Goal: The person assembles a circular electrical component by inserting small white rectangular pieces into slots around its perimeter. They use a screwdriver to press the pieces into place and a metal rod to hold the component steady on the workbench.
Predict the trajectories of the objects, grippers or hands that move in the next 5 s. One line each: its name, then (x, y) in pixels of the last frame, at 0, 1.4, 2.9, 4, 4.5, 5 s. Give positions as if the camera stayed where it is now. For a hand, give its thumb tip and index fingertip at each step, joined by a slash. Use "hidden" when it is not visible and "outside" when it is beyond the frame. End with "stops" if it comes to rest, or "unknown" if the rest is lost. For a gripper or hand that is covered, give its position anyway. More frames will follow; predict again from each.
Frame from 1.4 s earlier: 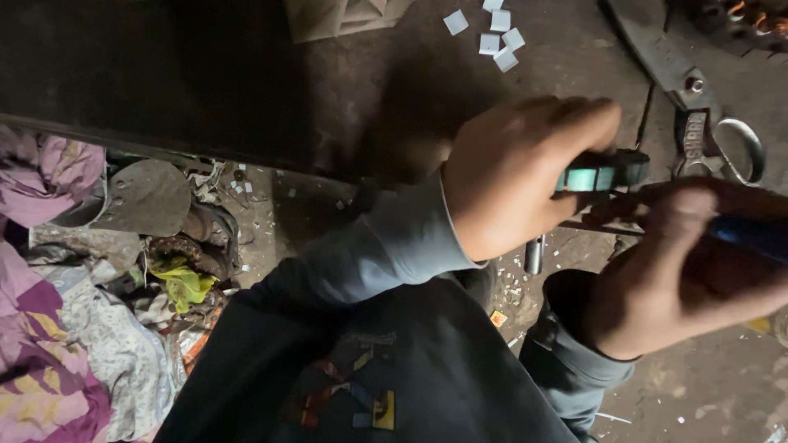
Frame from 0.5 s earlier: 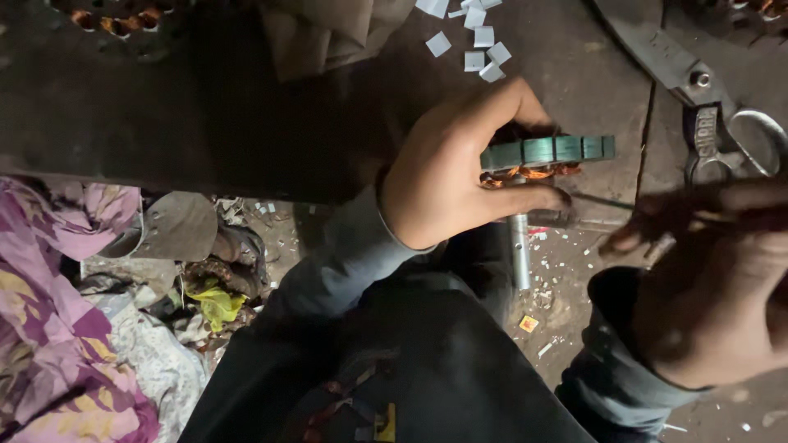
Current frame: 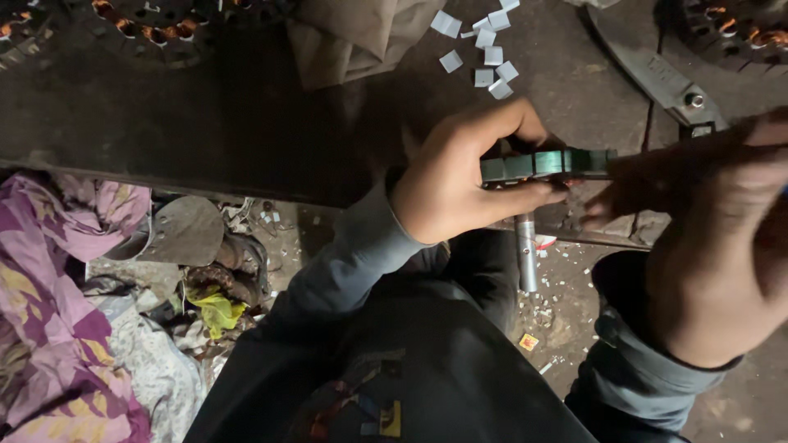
green-edged stator with copper coils and metal shaft: (542, 165) (537, 175) (521, 159) (505, 165) (510, 165) (509, 158)
blue-handled screwdriver: (659, 180) (601, 189) (582, 111) stops
left hand: (550, 195)/(539, 152) (552, 204)/(546, 171) (523, 200)/(511, 149) (507, 196)/(499, 159) (512, 195)/(502, 157) (510, 183)/(501, 143)
right hand: (747, 196)/(683, 175) (587, 186)/(628, 167) (590, 197)/(575, 166) (565, 198)/(548, 191) (564, 203)/(547, 186) (567, 203)/(538, 181)

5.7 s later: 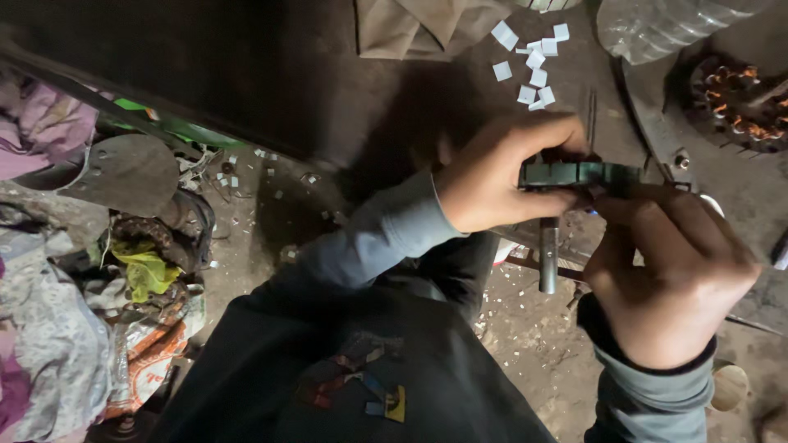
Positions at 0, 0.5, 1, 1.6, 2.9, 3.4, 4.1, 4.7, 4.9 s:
green-edged stator with copper coils and metal shaft: (576, 175) (580, 165) (594, 177) (599, 194) (583, 227) (584, 227) (608, 209) (610, 171) (618, 142)
small white rectangular piece: hidden hidden hidden hidden hidden hidden hidden (640, 195) (641, 138)
left hand: (574, 201)/(573, 159) (572, 192)/(597, 136) (576, 206)/(595, 153) (582, 218)/(597, 171) (583, 253)/(591, 205) (581, 251)/(594, 202) (599, 230)/(621, 188) (608, 192)/(641, 172) (606, 140)/(649, 102)
right hand: (633, 223)/(611, 207) (637, 212)/(620, 202) (629, 214)/(610, 202) (615, 253)/(613, 214) (579, 263)/(610, 208) (575, 263)/(613, 208) (624, 232)/(638, 208) (637, 192)/(671, 141) (659, 149)/(696, 105)

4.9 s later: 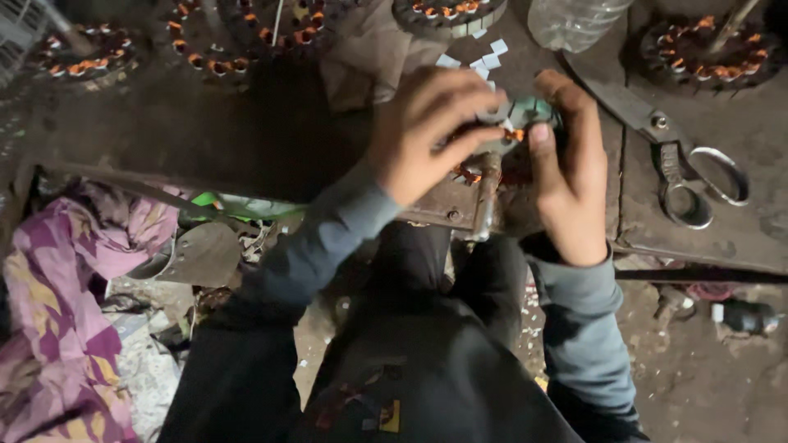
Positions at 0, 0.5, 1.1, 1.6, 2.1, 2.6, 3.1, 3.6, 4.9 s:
green-edged stator with copper coils and metal shaft: (502, 133) (502, 126) (526, 135) (529, 143) (514, 140) (488, 172) (490, 154) (500, 139) (493, 137)
blue-handled screwdriver: (543, 146) (543, 146) (543, 146) (543, 146) (543, 146) (543, 146) (628, 219) (614, 195) (614, 157)
small white rectangular piece: (507, 124) hidden hidden hidden hidden (573, 108) stops
left hand: (498, 135)/(501, 95) (511, 135)/(506, 76) (513, 139)/(530, 77) (525, 151)/(545, 91) (517, 146)/(524, 88) (498, 189)/(497, 139) (504, 161)/(506, 125) (490, 154)/(505, 117) (497, 155)/(493, 123)
right hand: (539, 128)/(553, 85) (551, 158)/(546, 117) (566, 144)/(568, 116) (554, 161)/(587, 143) (612, 162)/(619, 166) (541, 195)/(569, 180) (722, 217)/(695, 196) (663, 194)/(689, 176) (633, 168)/(686, 151)

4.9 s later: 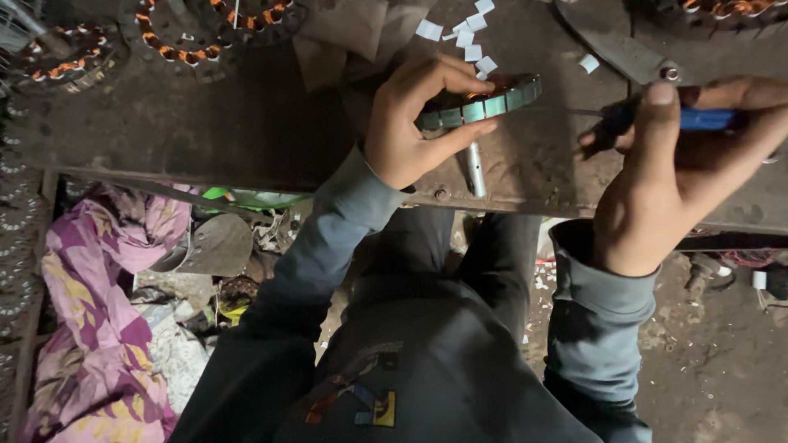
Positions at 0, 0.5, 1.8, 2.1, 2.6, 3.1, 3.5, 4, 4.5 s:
green-edged stator with copper coils and metal shaft: (480, 106) (475, 106) (466, 98) (464, 93) (452, 96) (447, 94) (451, 96) (448, 90) (454, 94)
blue-handled screwdriver: (622, 117) (482, 149) (582, 85) (584, 79) stops
small white rectangular piece: (589, 63) (589, 63) hidden hidden (489, 124) (461, 115) hidden hidden hidden
left hand: (487, 126)/(478, 91) (477, 128)/(473, 89) (477, 121)/(464, 84) (475, 116)/(459, 79) (462, 123)/(446, 82) (458, 121)/(436, 82) (449, 120)/(441, 81) (453, 114)/(441, 73) (458, 120)/(446, 81)
right hand: (644, 128)/(710, 101) (448, 180)/(464, 167) (592, 72)/(597, 43) (574, 79)/(596, 42) (511, 123)/(514, 121) (491, 122)/(487, 111) (472, 131)/(461, 121) (468, 128)/(459, 111) (486, 129)/(480, 115)

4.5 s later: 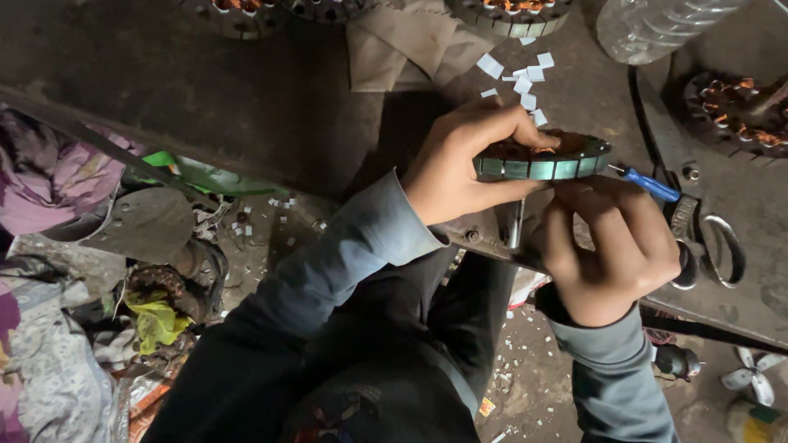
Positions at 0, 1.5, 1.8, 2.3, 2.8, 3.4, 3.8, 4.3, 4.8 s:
green-edged stator with copper coils and metal shaft: (542, 159) (541, 153) (541, 155) (538, 155) (539, 154) (547, 151) (543, 159) (549, 153) (553, 192)
left hand: (532, 184)/(541, 145) (531, 173)/(538, 139) (532, 177)/(536, 140) (529, 177)/(536, 140) (529, 174)/(529, 140) (529, 164)/(544, 130) (524, 176)/(537, 143) (544, 195)/(542, 137) (528, 216)/(549, 158)
right hand: (562, 202)/(568, 189) (561, 191)/(565, 188) (557, 193)/(564, 186) (559, 196)/(564, 191) (558, 197)/(562, 195) (570, 185)/(552, 173) (550, 197)/(548, 176) (584, 197)/(597, 175) (533, 206)/(579, 158)

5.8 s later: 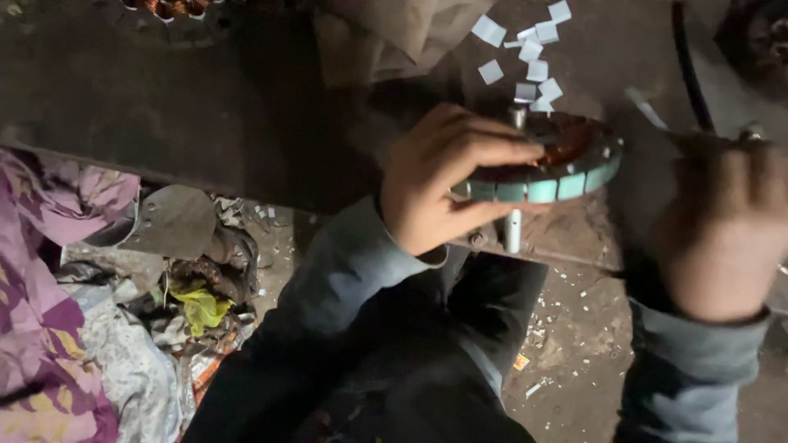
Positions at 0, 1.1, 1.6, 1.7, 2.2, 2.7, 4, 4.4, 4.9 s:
green-edged stator with copper coils and metal shaft: (539, 166) (544, 144) (551, 133) (549, 128) (544, 137) (567, 123) (574, 136) (561, 137) (562, 147)
blue-handled screwdriver: (677, 140) (548, 185) (569, 195) (596, 175) (632, 252) (663, 281) (685, 180) outside (703, 198)
left hand: (530, 204)/(525, 151) (537, 174)/(539, 123) (551, 158)/(553, 112) (547, 154)/(551, 107) (547, 149)/(546, 115) (556, 148)/(565, 93) (573, 163)/(562, 117) (570, 161)/(562, 116) (577, 172)/(569, 120)
right hand: (690, 185)/(701, 170) (542, 258)/(563, 194) (569, 217)/(587, 177) (613, 222)/(612, 158) (609, 281)/(628, 245) (635, 299)/(677, 316) (729, 173)/outside (744, 273)/(778, 263) (660, 223)/(682, 199)

